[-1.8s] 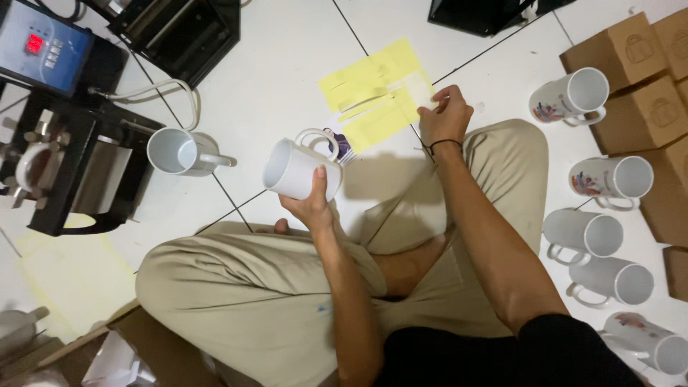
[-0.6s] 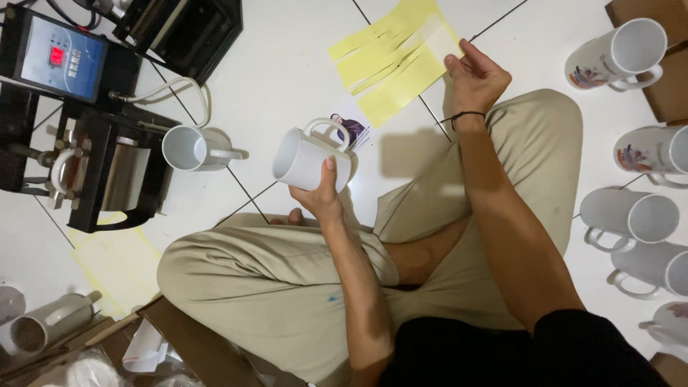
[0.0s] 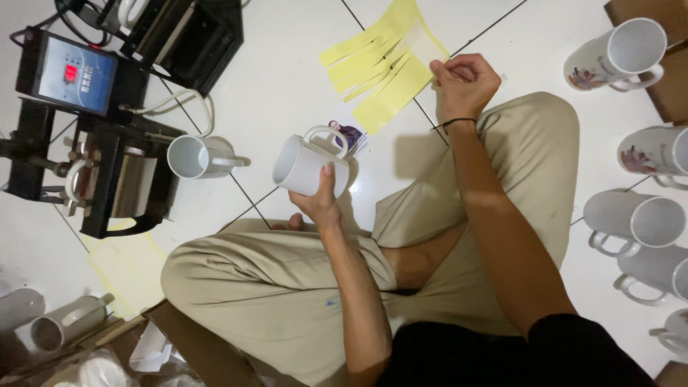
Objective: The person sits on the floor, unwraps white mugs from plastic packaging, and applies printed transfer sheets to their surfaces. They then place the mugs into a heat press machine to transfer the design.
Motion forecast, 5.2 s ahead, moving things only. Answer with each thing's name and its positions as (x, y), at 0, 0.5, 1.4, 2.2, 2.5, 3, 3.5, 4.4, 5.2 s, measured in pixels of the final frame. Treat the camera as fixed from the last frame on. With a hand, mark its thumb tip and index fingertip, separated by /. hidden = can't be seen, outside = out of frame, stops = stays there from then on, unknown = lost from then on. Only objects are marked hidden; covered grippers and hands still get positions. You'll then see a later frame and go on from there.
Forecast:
white mug wrapped in transfer paper: (311, 166) (313, 167) (309, 174) (307, 174) (308, 173) (305, 174) (305, 175) (267, 216) outside
yellow slit backing sheet with tape: (385, 65) (375, 71) (379, 80) (380, 79) (380, 78) (380, 82) (383, 82) (380, 76) (380, 76)
small strip of tape: hidden hidden (434, 66) (431, 67) (431, 65) (432, 62) (439, 76) (395, 152) outside
left hand: (328, 172)/(298, 169) (330, 172)/(298, 169) (329, 178)/(299, 175) (327, 178)/(300, 176) (328, 176)/(302, 173) (327, 176)/(301, 175) (328, 176)/(303, 172) (319, 211)/(283, 187) outside
right hand: (434, 66)/(449, 70) (427, 73)/(437, 63) (443, 79)/(437, 74) (441, 76)/(431, 70) (442, 77)/(433, 66) (445, 81)/(435, 64) (442, 81)/(428, 78) (405, 148)/(411, 137) outside

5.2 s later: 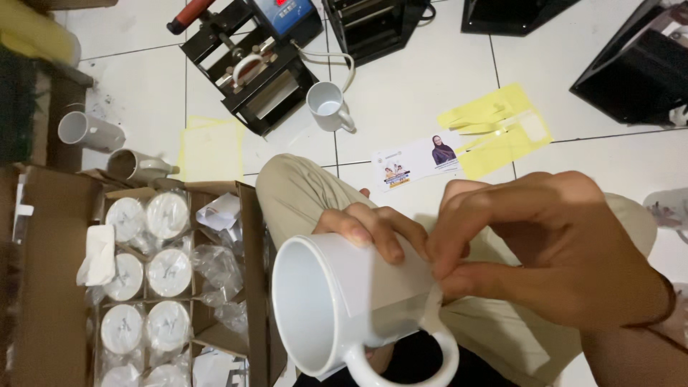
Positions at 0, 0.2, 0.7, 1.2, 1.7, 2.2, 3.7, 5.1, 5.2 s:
white mug wrapped in transfer paper: (353, 301) (353, 301) (356, 300) (371, 292) (450, 246) (508, 251) (372, 91) stops
plain white mug: (170, 272) (170, 272) (170, 272) (170, 272) (170, 272) (170, 272) (170, 272) (153, 312) (185, 321)
clear plastic mug bag: (170, 274) (170, 274) (170, 274) (170, 274) (170, 274) (170, 274) (170, 274) (130, 301) (159, 302)
small strip of tape: (434, 292) (405, 314) (407, 284) (433, 274) hidden hidden hidden hidden hidden
left hand: (327, 259)/(366, 251) (323, 274)/(360, 253) (327, 270)/(369, 254) (353, 257)/(392, 245) (450, 248)/(455, 197) (506, 283)/(537, 215) (196, 225)/(184, 206) (132, 385)/(149, 344) (161, 364)/(172, 312)
right hand: (433, 291)/(442, 281) (403, 294)/(409, 283) (399, 285)/(408, 222) (413, 289)/(430, 251) (537, 255)/(529, 241) (549, 235)/(567, 241) (243, 189)/(239, 185) (141, 320)/(136, 331) (172, 321)/(163, 345)

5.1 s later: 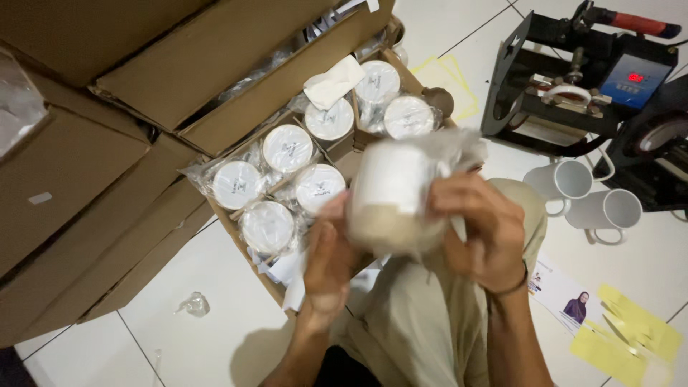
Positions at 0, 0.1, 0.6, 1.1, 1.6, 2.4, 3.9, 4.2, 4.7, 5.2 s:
plain white mug: (396, 199) (407, 233) (439, 255) (480, 275) (627, 301) (546, 296) (612, 364) outside (636, 380) (656, 379)
clear plastic mug bag: (417, 183) (430, 209) (449, 252) (480, 276) (390, 179) (392, 216) (410, 213) stops
printed transfer sheet: (559, 296) (559, 296) (559, 296) (559, 296) (559, 296) (559, 296) (559, 296) (581, 301) (583, 306) (594, 339)
left hand: (331, 228)/(352, 207) (360, 238)/(384, 205) (428, 285)/(384, 212) (426, 266)/(426, 251) (384, 189)/(363, 185) (424, 243)/(422, 222) (566, 327)/(573, 318) (551, 318)/(585, 293) (561, 320)/(593, 296) (607, 343)/(626, 341)
right hand: (439, 218)/(426, 221) (462, 251)/(443, 260) (482, 272)/(499, 290) (556, 303)/(520, 315) outside (617, 342)/(579, 369) outside outside outside outside

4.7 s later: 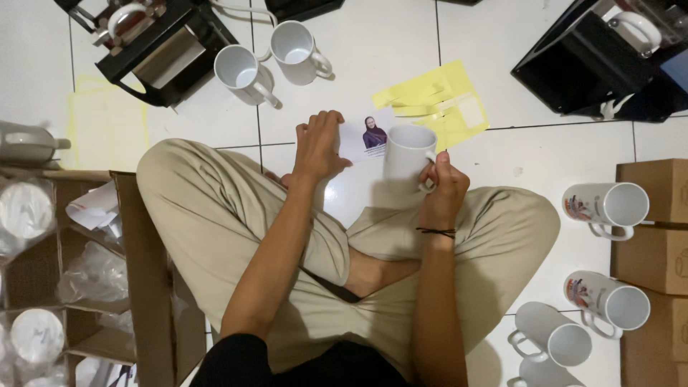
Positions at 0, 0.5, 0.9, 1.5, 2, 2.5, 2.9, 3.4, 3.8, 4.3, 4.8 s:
plain white mug: (410, 159) (389, 159) (389, 171) (390, 168) (388, 169) (384, 171) (380, 171) (381, 175) (336, 171) (338, 165) (334, 170)
printed transfer sheet: (355, 140) (363, 169) (378, 174) (420, 203) (411, 200) (399, 192) (391, 192) (384, 194) (321, 193) (315, 180) (320, 186)
left hand: (347, 172)/(342, 130) (357, 165)/(366, 147) (366, 177)/(374, 144) (386, 173)/(383, 126) (386, 170)/(380, 133) (398, 188)/(386, 162) (397, 183)/(385, 170) (400, 191)/(388, 176) (350, 183)/(335, 155) (345, 183)/(332, 155) (339, 188)/(339, 158)
right hand: (446, 158)/(436, 191) (398, 178)/(422, 208) (424, 168)/(419, 197) (429, 164)/(409, 181) (426, 163)/(407, 178) (423, 162)/(404, 173) (413, 163)/(398, 173) (416, 166)/(399, 177) (349, 197)/(366, 163) (345, 199)/(368, 169) (343, 202)/(363, 173)

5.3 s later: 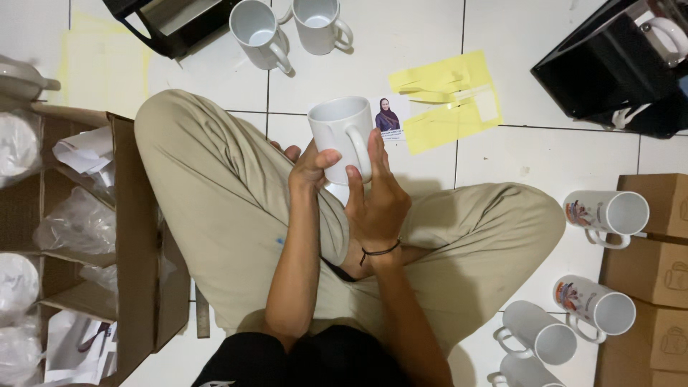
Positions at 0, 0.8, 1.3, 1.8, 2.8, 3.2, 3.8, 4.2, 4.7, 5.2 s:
plain white mug: (343, 139) (348, 138) (356, 139) (356, 137) (356, 136) (346, 120) (354, 109) stops
printed transfer sheet: (334, 142) (339, 142) (346, 142) (348, 139) (354, 138) (346, 126) (353, 116) stops
yellow slit backing sheet with tape: (445, 101) (445, 101) (445, 101) (445, 101) (445, 101) (445, 101) (443, 97) (438, 99) (446, 75) (442, 76)
left hand: (346, 164)/(354, 129) (354, 162)/(357, 123) (361, 168)/(370, 132) (366, 173)/(369, 127) (378, 154)/(374, 135) (377, 139)/(351, 118) (377, 128)/(357, 109) stops
right hand: (353, 172)/(374, 144) (351, 171)/(376, 144) (340, 175)/(383, 150) (336, 176)/(383, 146) (365, 153)/(382, 132) (403, 142)/(415, 116) (468, 121)/(493, 113) (482, 120)/(494, 104) (483, 107)/(491, 106) (465, 114)/(482, 112)

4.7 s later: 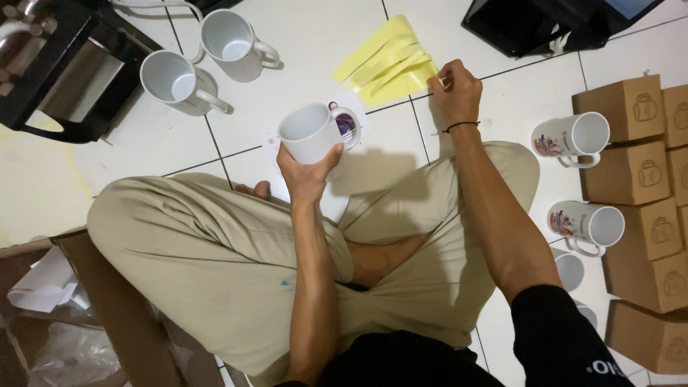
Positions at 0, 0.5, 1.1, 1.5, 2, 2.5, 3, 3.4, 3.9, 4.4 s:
plain white mug: (311, 137) (311, 135) (314, 136) (315, 136) (310, 135) (309, 136) (307, 136) (303, 139) (284, 321) outside
printed transfer sheet: (313, 144) (313, 143) (316, 143) (317, 143) (313, 143) (312, 144) (310, 144) (307, 147) (324, 288) outside
small strip of tape: hidden hidden (424, 87) (426, 85) (438, 77) (432, 77) (431, 77) (438, 69) (420, 150) (369, 374)
left hand: (341, 149)/(311, 132) (342, 149)/(311, 131) (344, 150)/(315, 132) (345, 151)/(315, 134) (340, 151)/(312, 134) (346, 154)/(310, 136) (346, 151)/(310, 137) (341, 160)/(298, 137) outside/(293, 247) outside/(297, 347)
right hand: (433, 81)/(441, 79) (418, 93)/(434, 86) (410, 96)/(423, 87) (432, 83)/(429, 85) (455, 74)/(452, 79) (437, 86)/(439, 88) (434, 81)/(434, 82) (449, 73)/(450, 75) (452, 283)/(470, 307) outside

